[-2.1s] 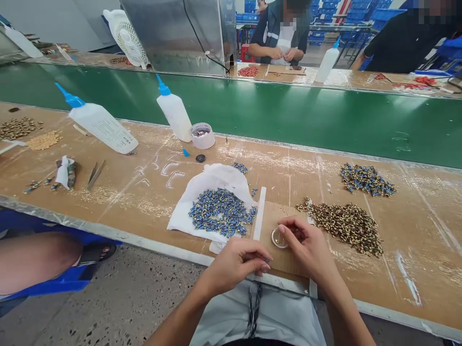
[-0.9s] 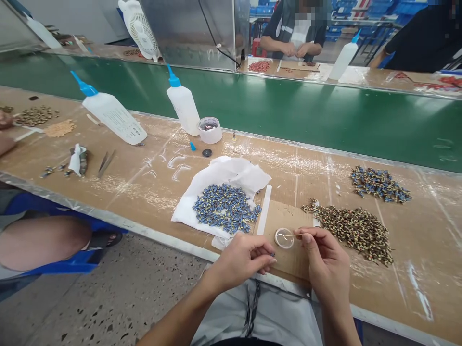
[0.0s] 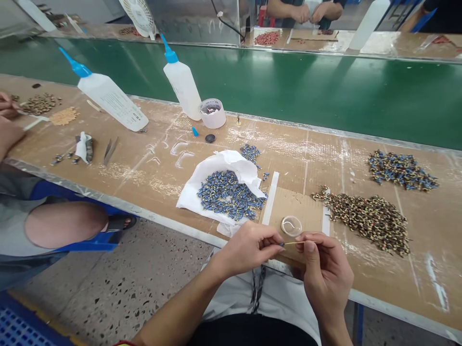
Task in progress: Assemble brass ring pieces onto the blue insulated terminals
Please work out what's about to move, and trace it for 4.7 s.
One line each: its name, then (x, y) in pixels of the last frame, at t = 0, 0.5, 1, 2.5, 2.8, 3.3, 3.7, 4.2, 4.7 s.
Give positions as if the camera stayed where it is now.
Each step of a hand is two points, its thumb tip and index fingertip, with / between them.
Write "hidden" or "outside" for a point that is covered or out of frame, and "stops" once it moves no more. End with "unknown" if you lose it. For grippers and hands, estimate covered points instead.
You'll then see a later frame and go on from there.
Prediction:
wooden toothpick: (294, 243) (293, 243) (292, 246) (294, 227) stops
small blue terminal: (282, 244) (282, 245) (282, 246) hidden hidden (283, 246) (284, 250) (283, 255) (280, 257)
small brass ring piece: hidden hidden hidden hidden (333, 226) (300, 249) (290, 248) (288, 253) (283, 257)
left hand: (281, 250)/(281, 253) (281, 250)/(282, 252) (282, 250)/(283, 253) (279, 251)/(278, 249) (279, 251)/(280, 250) (282, 251)/(284, 251) (286, 255)/(283, 257) (282, 253)/(279, 259) (277, 256)/(271, 263)
right hand: (306, 245)/(304, 240) (303, 246)/(301, 242) (302, 250)/(298, 248) (330, 220)/(325, 218) (336, 235)/(333, 230) (301, 255)/(301, 250) (292, 257)/(291, 253) (289, 260)/(289, 266) (284, 259)/(291, 276)

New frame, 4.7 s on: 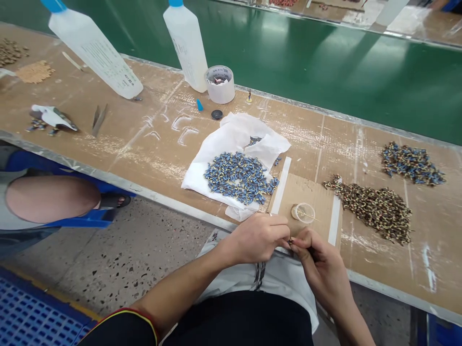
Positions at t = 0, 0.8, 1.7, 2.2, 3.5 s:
small blue terminal: (289, 241) (295, 238) (298, 248) (312, 257) (308, 278)
small brass ring piece: (292, 241) (300, 237) (304, 247) (319, 257) (311, 280)
left hand: (286, 240)/(279, 246) (294, 239)/(288, 244) (302, 249)/(291, 264) (324, 264)/(307, 289) (296, 272)/(292, 285)
right hand: (294, 243)/(300, 259) (303, 242)/(300, 240) (313, 252)/(308, 235) (315, 264)/(310, 259) (315, 283)/(319, 299)

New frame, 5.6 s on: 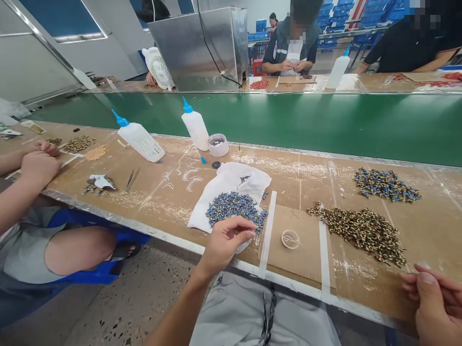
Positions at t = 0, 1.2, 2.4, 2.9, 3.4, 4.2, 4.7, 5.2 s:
wooden toothpick: (292, 240) (291, 237) (290, 253) (287, 255) (287, 255) (284, 253) (299, 241) (295, 242)
left hand: (255, 233)/(256, 231) (281, 264)/(279, 264) (284, 264)/(283, 262) (284, 265)/(283, 265) (285, 266)/(282, 265) (284, 264)/(284, 263) stops
right hand: (419, 273)/(417, 265) (291, 235)/(288, 240) (304, 251)/(300, 252) (297, 254)/(292, 254) (297, 254)/(293, 254) (292, 253)/(287, 256) (311, 241)/(307, 240) (301, 240)/(295, 244)

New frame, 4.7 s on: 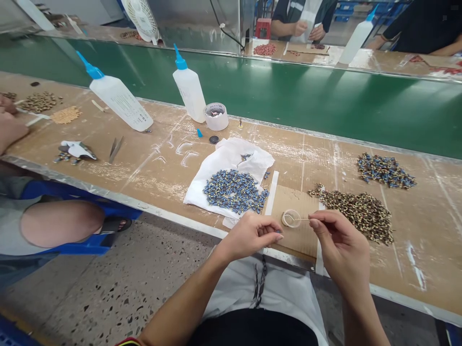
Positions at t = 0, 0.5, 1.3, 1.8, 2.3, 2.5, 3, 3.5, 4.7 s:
wooden toothpick: (300, 220) (295, 222) (288, 232) (286, 233) (284, 234) (285, 233) (289, 228) (289, 216) (289, 216)
left hand: (282, 239)/(282, 238) (282, 240)/(282, 238) (284, 240)/(280, 240) (283, 240)/(281, 241) (283, 240)/(281, 241) (282, 240)/(280, 241) (284, 241)/(279, 241) (277, 234)/(276, 234) (296, 169)/(284, 174)
right hand: (313, 221)/(309, 220) (302, 219)/(295, 223) (300, 233)/(294, 234) (297, 233)/(291, 234) (294, 234)/(289, 236) (295, 233)/(288, 235) (303, 231)/(299, 230) (332, 223)/(329, 214) (354, 198)/(336, 198)

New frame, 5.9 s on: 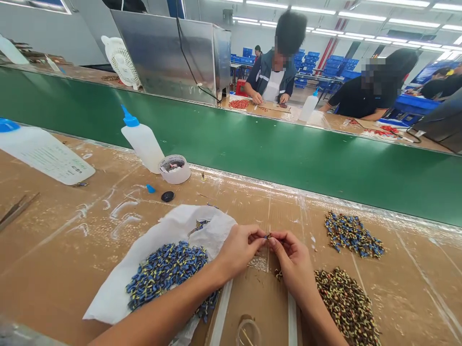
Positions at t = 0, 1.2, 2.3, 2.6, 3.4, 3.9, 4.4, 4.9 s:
small blue terminal: (266, 236) (263, 246) (265, 241) (266, 246) (265, 247) (265, 247) (268, 246) (266, 242)
small brass ring piece: (269, 235) (266, 244) (268, 240) (269, 244) (269, 246) (269, 245) (271, 245) (269, 241)
left hand: (267, 239)/(270, 244) (255, 246)/(258, 254) (262, 242)/(262, 251) (260, 245)/(261, 255) (263, 247)/(263, 258) (264, 250)/(257, 263) (267, 251)/(262, 261) (263, 244)/(258, 257)
right hand: (271, 238)/(269, 238) (267, 247)/(268, 256) (270, 244)/(270, 242) (268, 245)/(270, 252) (270, 249)/(266, 247) (274, 250)/(270, 239) (275, 247)/(270, 241) (270, 243)/(267, 243)

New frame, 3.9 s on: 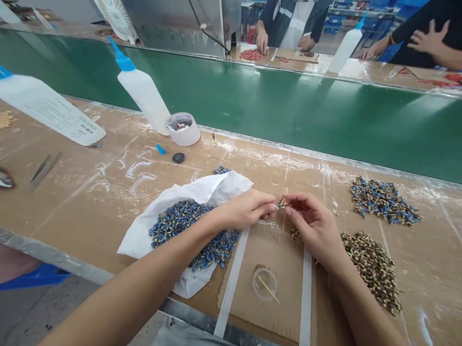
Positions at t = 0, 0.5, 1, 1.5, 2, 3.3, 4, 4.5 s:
small brass ring piece: (282, 205) (285, 204) (283, 200) (275, 199) (272, 204) (277, 208) (272, 205) (274, 204)
left hand: (276, 209)/(268, 220) (280, 210)/(274, 219) (276, 203)/(270, 215) (271, 199)/(263, 212) (264, 204)/(266, 214) (268, 208)/(271, 220) (267, 204)/(266, 215) (272, 203)/(266, 214)
right hand: (288, 209)/(284, 198) (289, 207)/(283, 201) (284, 202)/(280, 203) (276, 199)/(275, 203) (275, 206)/(276, 213) (277, 208)/(276, 217) (275, 209)/(274, 212) (280, 206)/(275, 212)

